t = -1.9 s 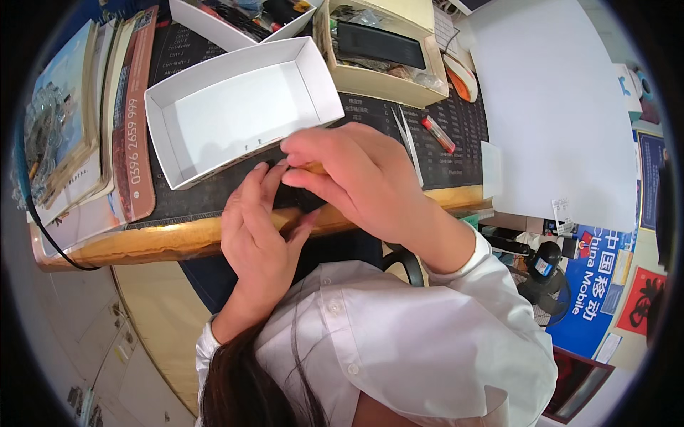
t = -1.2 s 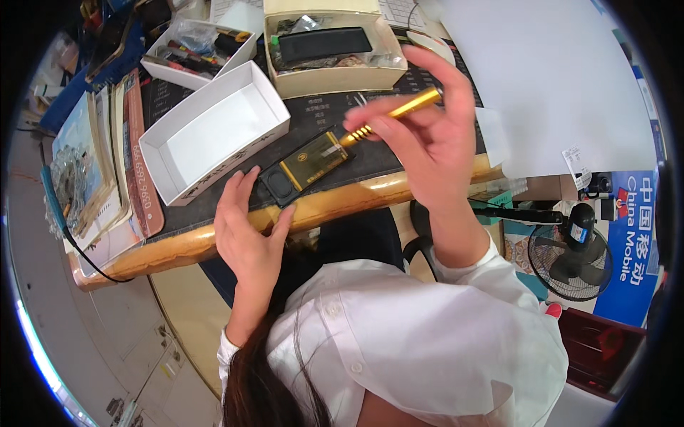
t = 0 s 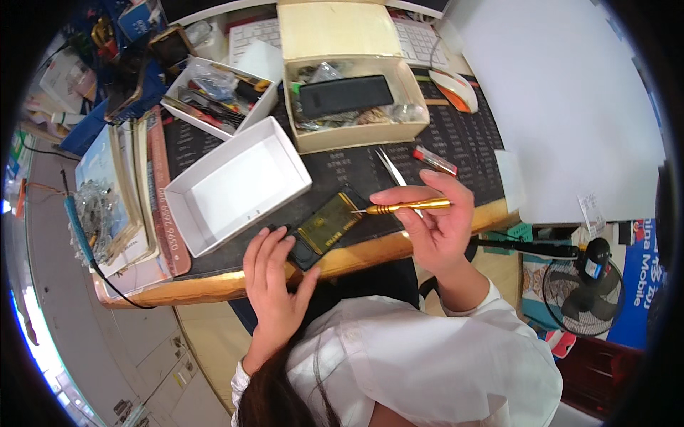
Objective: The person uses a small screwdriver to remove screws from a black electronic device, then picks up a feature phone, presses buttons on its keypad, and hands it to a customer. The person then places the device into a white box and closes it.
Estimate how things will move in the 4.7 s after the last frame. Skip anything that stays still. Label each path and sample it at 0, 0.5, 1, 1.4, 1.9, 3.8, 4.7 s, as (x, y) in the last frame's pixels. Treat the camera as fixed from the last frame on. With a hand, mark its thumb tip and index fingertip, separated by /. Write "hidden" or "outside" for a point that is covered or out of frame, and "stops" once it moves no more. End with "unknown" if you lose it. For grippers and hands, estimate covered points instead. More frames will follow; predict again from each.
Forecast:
gold precision screwdriver: (406, 206) (332, 149) (272, 217) (271, 214) (296, 165) (408, 187) (361, 183)
black phone with gold-striped battery: (326, 224) (297, 241) (297, 241) (297, 241) (297, 241) (301, 222) (288, 255)
shallow white cardboard box: (237, 186) (244, 196) (249, 202) (250, 203) (235, 188) stops
left hand: (309, 267)/(289, 241) (244, 257)/(242, 248) (239, 267)/(246, 254) (246, 261)/(248, 250) (236, 254)/(219, 229) (291, 265)/(254, 226) (279, 292)/(247, 263)
right hand: (395, 209)/(411, 173) (326, 159)/(321, 126) (283, 229)/(261, 209) (271, 226)/(252, 204) (298, 159)/(297, 115) (414, 182)/(422, 166) (356, 185)/(364, 163)

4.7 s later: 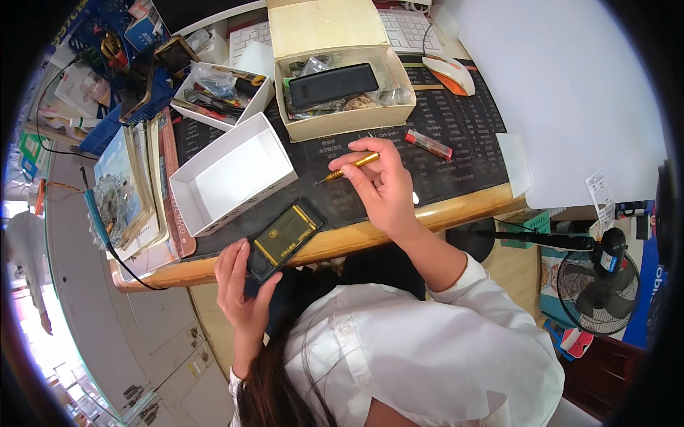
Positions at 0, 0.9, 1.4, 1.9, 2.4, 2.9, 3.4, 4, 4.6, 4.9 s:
gold precision screwdriver: (352, 167) (381, 186) (385, 207) (381, 214) (395, 219) (393, 214) (389, 218) (380, 189) (360, 195) (375, 184)
black phone with gold-striped battery: (284, 237) (287, 212) (287, 212) (287, 212) (287, 212) (287, 212) (287, 212) (300, 202) stops
left hand: (278, 274)/(247, 245) (298, 209)/(323, 222) (298, 218)/(307, 229) (301, 224)/(311, 230) (319, 231)/(327, 239) (317, 227)/(325, 234) (318, 232)/(328, 236) (301, 232)/(301, 208) stops
right hand: (347, 168)/(354, 147) (380, 185)/(391, 152) (383, 210)/(401, 179) (377, 219)/(395, 184) (392, 224)/(407, 198) (390, 217)/(404, 190) (387, 225)/(400, 198) (376, 191)/(383, 167) (346, 201)/(344, 184) (364, 190)/(366, 168)

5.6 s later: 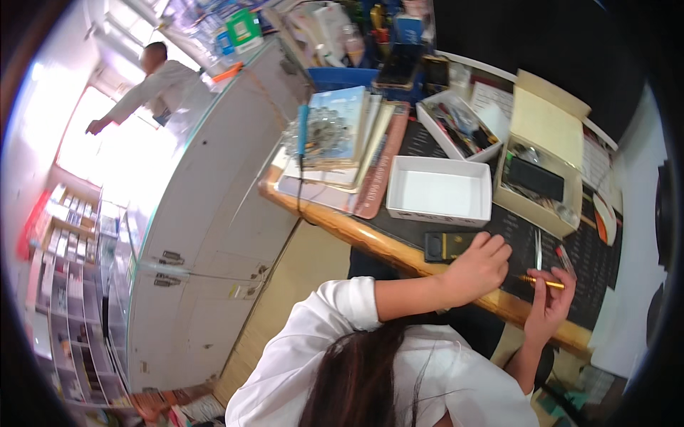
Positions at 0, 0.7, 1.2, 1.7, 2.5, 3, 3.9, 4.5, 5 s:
gold precision screwdriver: (541, 282) (535, 283) (537, 284) (539, 279) (511, 286) (510, 286) (526, 272) (519, 261) (514, 259)
black phone with gold-striped battery: (453, 247) (453, 247) (453, 247) (453, 247) (453, 247) (453, 247) (453, 247) (474, 241) (475, 242)
left hand: (493, 276)/(492, 268) (487, 244)/(491, 242) (480, 264)/(490, 257) (486, 258)/(489, 250) (461, 240)/(449, 272) (466, 245)/(455, 276) (462, 240)/(472, 261) (458, 261)/(473, 250) (459, 262)/(473, 250)
right hand: (539, 281)/(552, 269) (532, 282)/(547, 271) (532, 281)/(545, 270) (537, 278)/(551, 267) (504, 284)/(526, 272) (503, 286)/(524, 273) (526, 271)/(542, 260) (514, 260)/(526, 247) (502, 257)/(512, 244)

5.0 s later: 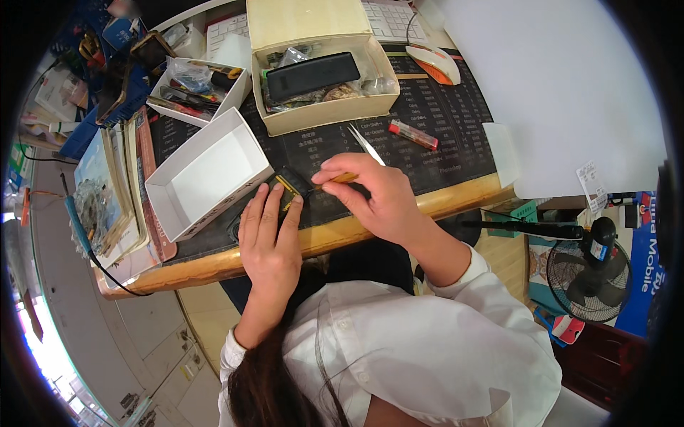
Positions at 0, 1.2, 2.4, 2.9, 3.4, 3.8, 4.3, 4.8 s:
gold precision screwdriver: (340, 179) hidden hidden (285, 178) hidden hidden hidden hidden
black phone with gold-striped battery: (282, 196) (292, 196) (294, 201) stops
right hand: (325, 188)/(323, 167) (300, 191)/(286, 164) (296, 190)/(295, 173) (300, 182)/(299, 167) (304, 192)/(294, 173) (317, 189)/(290, 173) (297, 190)/(287, 166) (297, 180)/(295, 165)

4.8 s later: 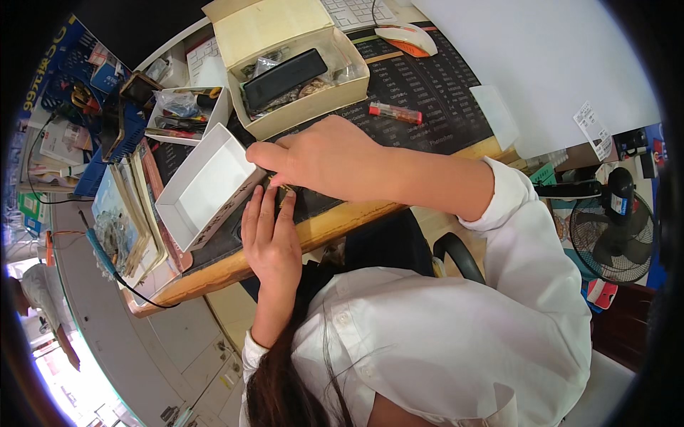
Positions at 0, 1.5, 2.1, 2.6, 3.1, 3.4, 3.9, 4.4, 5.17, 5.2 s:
black phone with gold-striped battery: (278, 199) (301, 209) (300, 208) (299, 211) (298, 210) (298, 213) (293, 225) (296, 213) (301, 218) (301, 218)
left hand: (284, 216)/(287, 193) (321, 232)/(306, 204) (317, 232)/(303, 204) (313, 238)/(308, 203) (313, 239)/(308, 203) (313, 240)/(308, 204) (311, 239)/(306, 208) (313, 236)/(308, 201) stops
right hand: (284, 177)/(279, 164) (316, 188)/(294, 166) (320, 174)/(308, 154) (341, 189)/(320, 179) (335, 196)/(311, 183) (325, 190)/(317, 176) (347, 187)/(345, 178) (336, 182)/(337, 176) (324, 186)/(316, 176) (326, 186)/(319, 176)

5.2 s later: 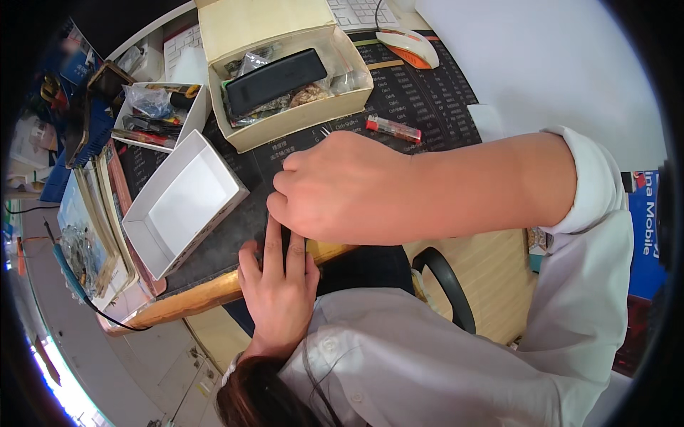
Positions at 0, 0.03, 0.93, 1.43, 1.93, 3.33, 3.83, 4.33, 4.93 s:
gold precision screwdriver: hidden hidden hidden hidden (319, 191) hidden (279, 204) stops
black phone with gold-striped battery: (285, 239) (286, 240) (288, 228) (289, 226) (293, 226) (295, 233) stops
left hand: (300, 260)/(297, 223) (301, 260)/(297, 222) (306, 254)/(301, 220) (303, 250)/(300, 221) (306, 249)/(302, 219) stops
right hand: (315, 210)/(308, 198) (318, 209)/(310, 198) (329, 210)/(322, 202) (332, 208)/(326, 199) (333, 199)/(326, 187) (283, 212)/(279, 203) (281, 211)/(260, 193) (300, 221)/(267, 189) (293, 211)/(268, 184)

